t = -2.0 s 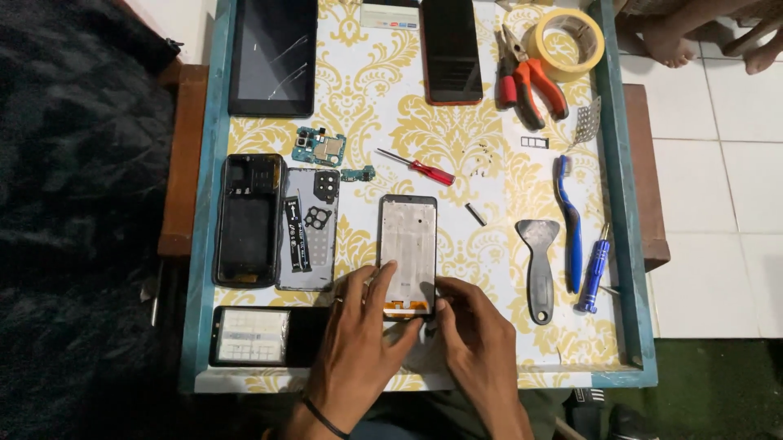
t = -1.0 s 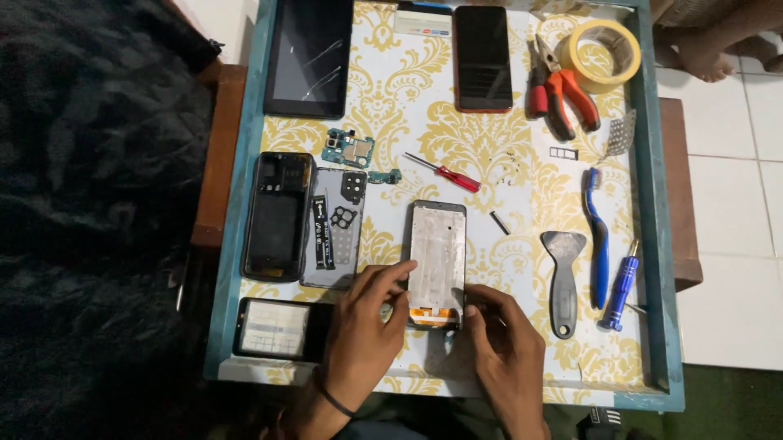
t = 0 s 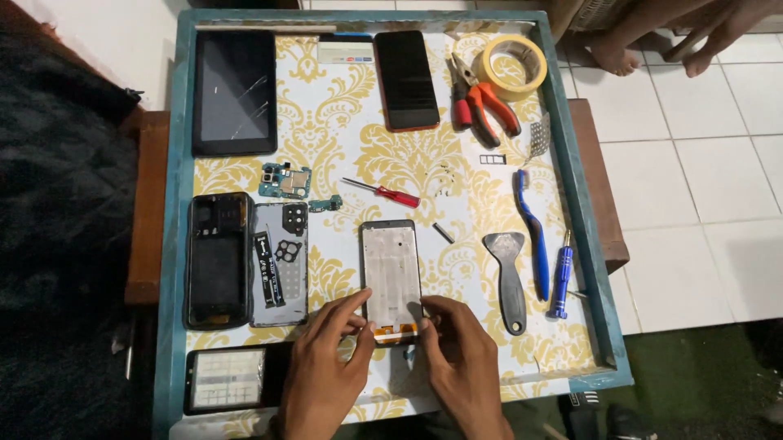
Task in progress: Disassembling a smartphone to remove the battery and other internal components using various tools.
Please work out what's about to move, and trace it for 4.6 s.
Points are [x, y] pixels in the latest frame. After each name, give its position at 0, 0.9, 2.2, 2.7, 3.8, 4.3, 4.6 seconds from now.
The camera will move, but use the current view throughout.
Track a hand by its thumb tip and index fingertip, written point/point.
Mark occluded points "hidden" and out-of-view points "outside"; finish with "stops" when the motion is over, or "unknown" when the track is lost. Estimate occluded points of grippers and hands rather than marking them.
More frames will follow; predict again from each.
small red screwdriver: [383, 192] [383, 192] [383, 192] [383, 192] [406, 252] [473, 244] [488, 231]
small black bar: [443, 232] [443, 232] [443, 232] [443, 232] [380, 244] [454, 229] [480, 215]
left hand: [369, 329]/[370, 291] [370, 331]/[370, 295] [378, 345]/[373, 300] [382, 343]/[377, 301] [359, 273]/[350, 240] [358, 286]/[357, 255] [346, 302]/[348, 276]
right hand: [427, 322]/[423, 304] [424, 323]/[423, 305] [453, 269]/[455, 252] [438, 228]/[426, 212] [420, 265]/[418, 244] [477, 260]/[482, 254] [496, 246]/[498, 238]

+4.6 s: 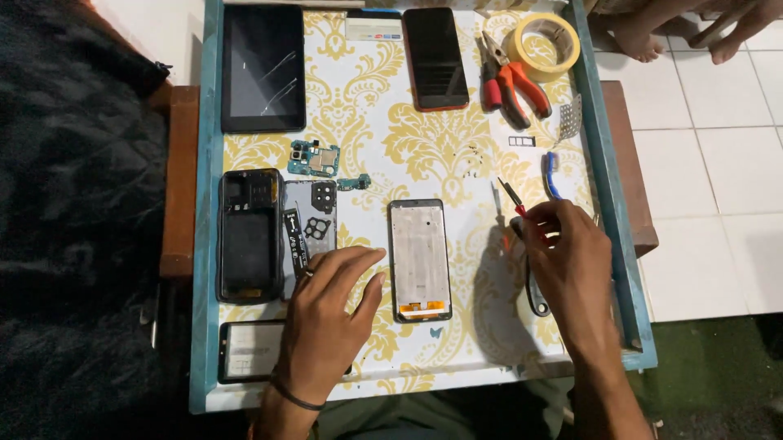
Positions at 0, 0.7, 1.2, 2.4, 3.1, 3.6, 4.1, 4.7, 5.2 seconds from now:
silver phone midframe: [420, 259] [420, 259] [420, 259] [415, 264] [417, 260] [417, 260] [448, 268] [452, 267] [438, 277]
small red screwdriver: [520, 211] [502, 197] stops
small black bar: [513, 194] [502, 181] [503, 181] [509, 177] stops
left hand: [380, 278]/[382, 252] [278, 338]/[286, 300] [282, 370]/[289, 320] [443, 322]/[400, 263] [454, 317]/[447, 282] [472, 316]/[448, 299] [424, 304]/[439, 270] [422, 290]/[421, 286] [405, 288]/[407, 265]
right hand: [528, 226]/[530, 218] [499, 211]/[507, 208] [497, 208]/[508, 203] [479, 302]/[476, 294] [536, 355]/[540, 342] [493, 346]/[503, 345] [464, 290]/[467, 260] [476, 264]/[469, 279] [474, 280]/[460, 271]

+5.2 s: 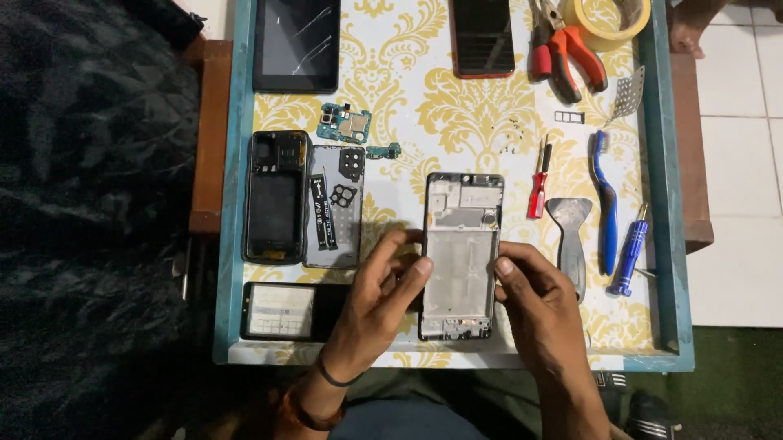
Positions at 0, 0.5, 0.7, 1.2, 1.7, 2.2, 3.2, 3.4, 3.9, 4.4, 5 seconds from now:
silver phone midframe: [460, 257] [420, 253] [403, 246] [429, 246] [445, 256] [449, 263] [449, 263] [448, 268] stops
blue precision screwdriver: [631, 252] [631, 252] [631, 252] [638, 245] [718, 297] [632, 244] [591, 224] [583, 221] [580, 240] [565, 211] [561, 212]
left hand: [425, 265]/[429, 242] [383, 234]/[452, 224] [367, 227]/[435, 219] [395, 222]/[461, 210] [407, 212]/[490, 237] [414, 221]/[458, 181] [453, 245]/[457, 199] [465, 253]/[458, 203] [474, 254]/[468, 214] [472, 254]/[459, 242] [465, 249]/[458, 230]
right hand: [498, 264]/[484, 253] [555, 257]/[550, 239] [646, 255]/[659, 242] [636, 273]/[667, 252] [776, 310]/[758, 303] [723, 292]/[661, 249] [610, 217]/[568, 238] [609, 200]/[563, 226] [599, 215]/[561, 232] [591, 189]/[552, 216] [589, 189]/[554, 213]

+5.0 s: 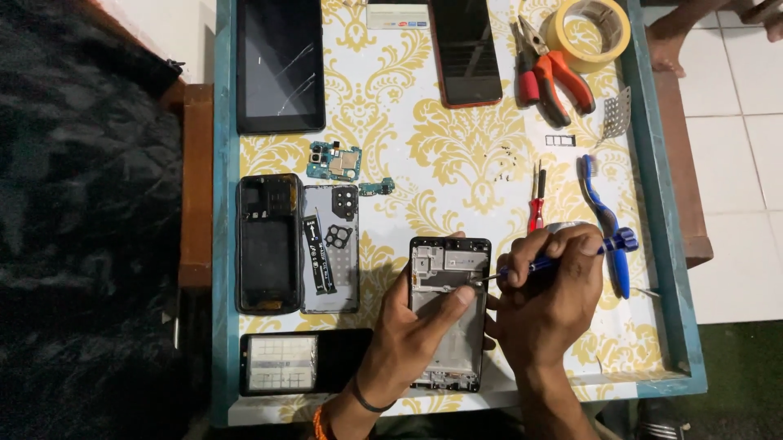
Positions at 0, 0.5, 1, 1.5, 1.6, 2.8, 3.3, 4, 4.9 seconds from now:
silver phone midframe: [448, 314] [448, 314] [449, 317] [448, 318] [450, 318] [457, 322] [459, 324] [449, 320] [435, 288]
blue precision screwdriver: [563, 258] [568, 266] [583, 273] [537, 303] [534, 306] [320, 193] [320, 190] [333, 173] [650, 279]
tiny metal phone component: hidden hidden [477, 293] [482, 291] [483, 294] hidden hidden [314, 206] [314, 206]
left hand: [466, 293]/[456, 268] [447, 285]/[457, 261] [469, 299]/[470, 299] [475, 307]/[475, 294] [476, 307]/[475, 294] [471, 308]/[483, 301] [468, 308]/[486, 296] [445, 306]/[454, 253] [396, 237]/[424, 189]
right hand: [590, 234]/[554, 256] [597, 243]/[565, 262] [622, 258]/[583, 268] [498, 304]/[495, 291] [484, 310]/[483, 293] [327, 197]/[323, 189] [343, 189]/[321, 185] [323, 183]/[327, 173] [637, 260]/[658, 237]

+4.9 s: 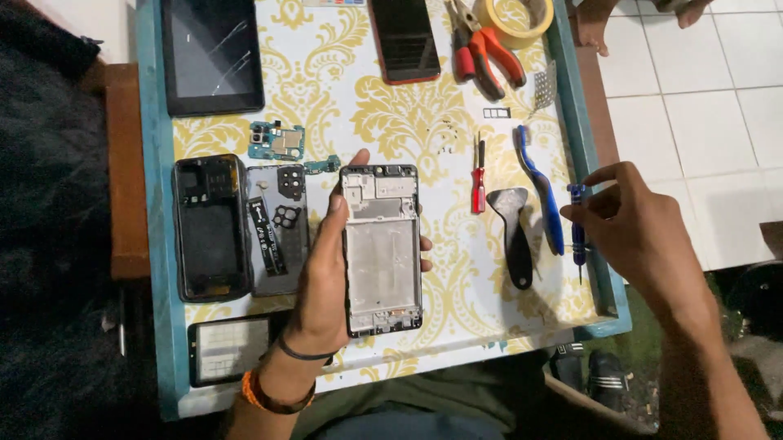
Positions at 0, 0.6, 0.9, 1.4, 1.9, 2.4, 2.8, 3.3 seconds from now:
silver phone midframe: [382, 249] [388, 203] [378, 198] [371, 194] [359, 182] [364, 185] [359, 183] [392, 196]
blue precision screwdriver: [577, 230] [574, 264] [573, 266] [564, 259] stops
left hand: [338, 200]/[366, 155] [342, 152]/[382, 107] [330, 149]/[369, 107] [321, 144]/[365, 104] [306, 136]/[347, 96] [314, 141]/[356, 102] [307, 137]/[347, 101] [352, 161]/[361, 140]
right hand: [566, 213]/[584, 192] [573, 245]/[566, 248] [570, 242]/[576, 236] [453, 222]/[435, 214] [430, 219]/[396, 203] [435, 212]/[408, 202] [485, 165]/[466, 162] [422, 199]/[416, 199]

